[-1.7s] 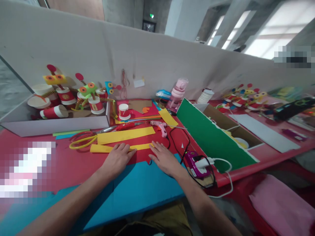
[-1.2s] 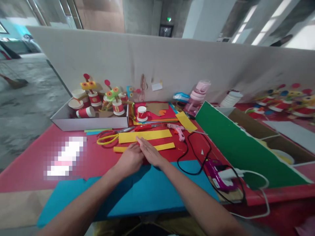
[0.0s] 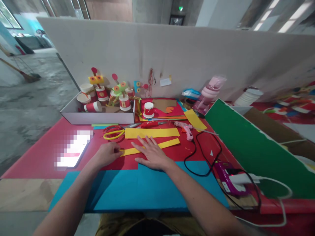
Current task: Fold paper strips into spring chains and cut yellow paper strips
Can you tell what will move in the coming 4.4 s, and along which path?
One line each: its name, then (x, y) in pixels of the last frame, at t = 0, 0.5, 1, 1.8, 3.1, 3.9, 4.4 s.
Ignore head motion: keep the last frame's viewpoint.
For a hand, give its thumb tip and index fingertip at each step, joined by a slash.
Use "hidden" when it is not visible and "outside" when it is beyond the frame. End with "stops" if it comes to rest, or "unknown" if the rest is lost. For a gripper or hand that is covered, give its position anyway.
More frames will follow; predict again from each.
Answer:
creased yellow paper strip: (148, 148) (148, 148) (148, 149) (156, 151) stops
left hand: (123, 150)/(118, 154) (124, 153)/(118, 156) (124, 155)/(120, 158) (124, 144)/(122, 147) (128, 160)/(136, 154) (145, 166)/(148, 157) (131, 166)/(134, 153)

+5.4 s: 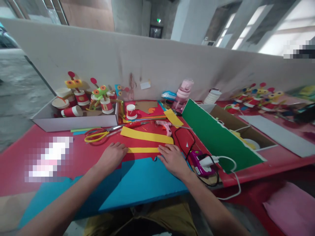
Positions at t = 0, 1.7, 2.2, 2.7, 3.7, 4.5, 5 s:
creased yellow paper strip: (144, 150) (139, 138) (129, 123) (130, 136) (142, 113) (152, 118) (148, 128)
left hand: (123, 153)/(128, 152) (134, 142)/(134, 150) (126, 133)/(128, 137) (132, 137)/(135, 145) (129, 136)/(130, 148) (135, 139)/(132, 145) (128, 143)/(124, 150)
right hand: (158, 155)/(157, 148) (154, 118)/(147, 123) unknown

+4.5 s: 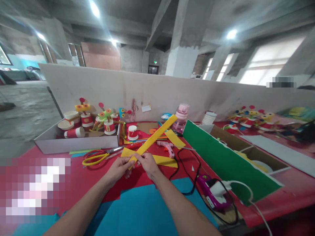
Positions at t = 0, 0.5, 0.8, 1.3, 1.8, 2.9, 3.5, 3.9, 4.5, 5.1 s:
creased yellow paper strip: (154, 138) (149, 149) (147, 152) (141, 137) (136, 150) (139, 151) (148, 147) (157, 142) (134, 158) (133, 164)
left hand: (136, 161)/(133, 168) (129, 166)/(124, 174) (125, 169)/(119, 176) (127, 158)/(124, 165) (132, 167)/(129, 174) (129, 172)/(129, 178) (133, 169)/(133, 179) (125, 154)/(126, 165) (133, 169)/(131, 174) (129, 173)/(128, 178)
right hand: (134, 152)/(135, 161) (160, 138)/(161, 149) (171, 134)/(168, 144) (136, 150)/(132, 151) (131, 157)/(130, 160) (138, 149)/(139, 157) (147, 144)/(149, 154) (155, 140)/(155, 149) (132, 157)/(134, 166) (153, 143)/(155, 151)

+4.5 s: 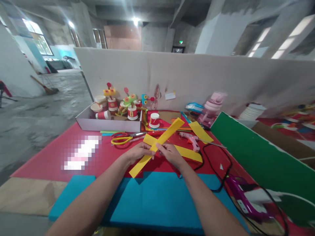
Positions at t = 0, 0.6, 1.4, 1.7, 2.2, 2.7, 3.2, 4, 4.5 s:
creased yellow paper strip: (157, 144) (157, 150) (156, 148) (157, 151) (150, 137) (161, 142) (161, 143) (157, 142) (160, 143)
left hand: (157, 154)/(154, 158) (154, 158)/(152, 162) (155, 155)/(152, 161) (154, 158)/(151, 165) (154, 143)/(149, 149) (160, 146)/(157, 152) (159, 145)/(156, 151) (157, 147)/(154, 150) (157, 146)/(153, 147)
right hand: (156, 144)/(157, 152) (179, 132)/(179, 141) (163, 138)/(163, 149) (183, 129)/(183, 138) (158, 137)/(156, 135) (159, 137)/(158, 139) (159, 137)/(158, 141) (156, 141)/(155, 140) (159, 141)/(156, 138)

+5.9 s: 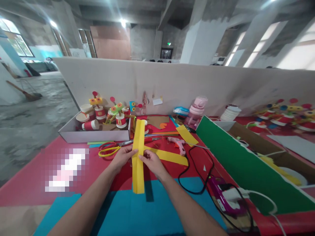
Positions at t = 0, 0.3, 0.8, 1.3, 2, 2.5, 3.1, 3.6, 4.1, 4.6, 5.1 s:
creased yellow paper strip: (138, 154) (135, 148) (132, 148) (130, 148) (130, 148) (143, 128) (128, 147) (147, 157) (153, 145) (157, 137) (161, 144)
right hand: (138, 157)/(138, 154) (136, 161)/(135, 158) (137, 162)/(137, 145) (136, 165)/(137, 147) (148, 158)/(148, 158) (150, 151)/(148, 147) (141, 162)/(139, 162) (153, 146)/(150, 144) (172, 136)/(172, 139) (150, 146)/(147, 146) (154, 144)/(151, 144)

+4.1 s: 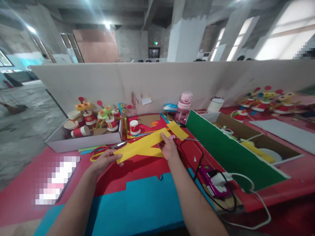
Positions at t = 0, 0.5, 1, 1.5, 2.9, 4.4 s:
creased yellow paper strip: (143, 144) (146, 136) (150, 142) (141, 136) (161, 123) (171, 121)
yellow-handled scissors: (113, 149) (113, 149) (113, 149) (113, 149) (109, 140) (130, 156)
left hand: (122, 159)/(121, 159) (129, 153)/(130, 156) (134, 160)/(135, 164) (132, 156)/(132, 160) (104, 147)/(101, 136) (124, 163)/(129, 150)
right hand: (161, 133)/(162, 136) (139, 145)/(138, 145) (143, 143)/(142, 143) (147, 140)/(143, 140) (152, 141)/(151, 138) (154, 137)/(157, 133)

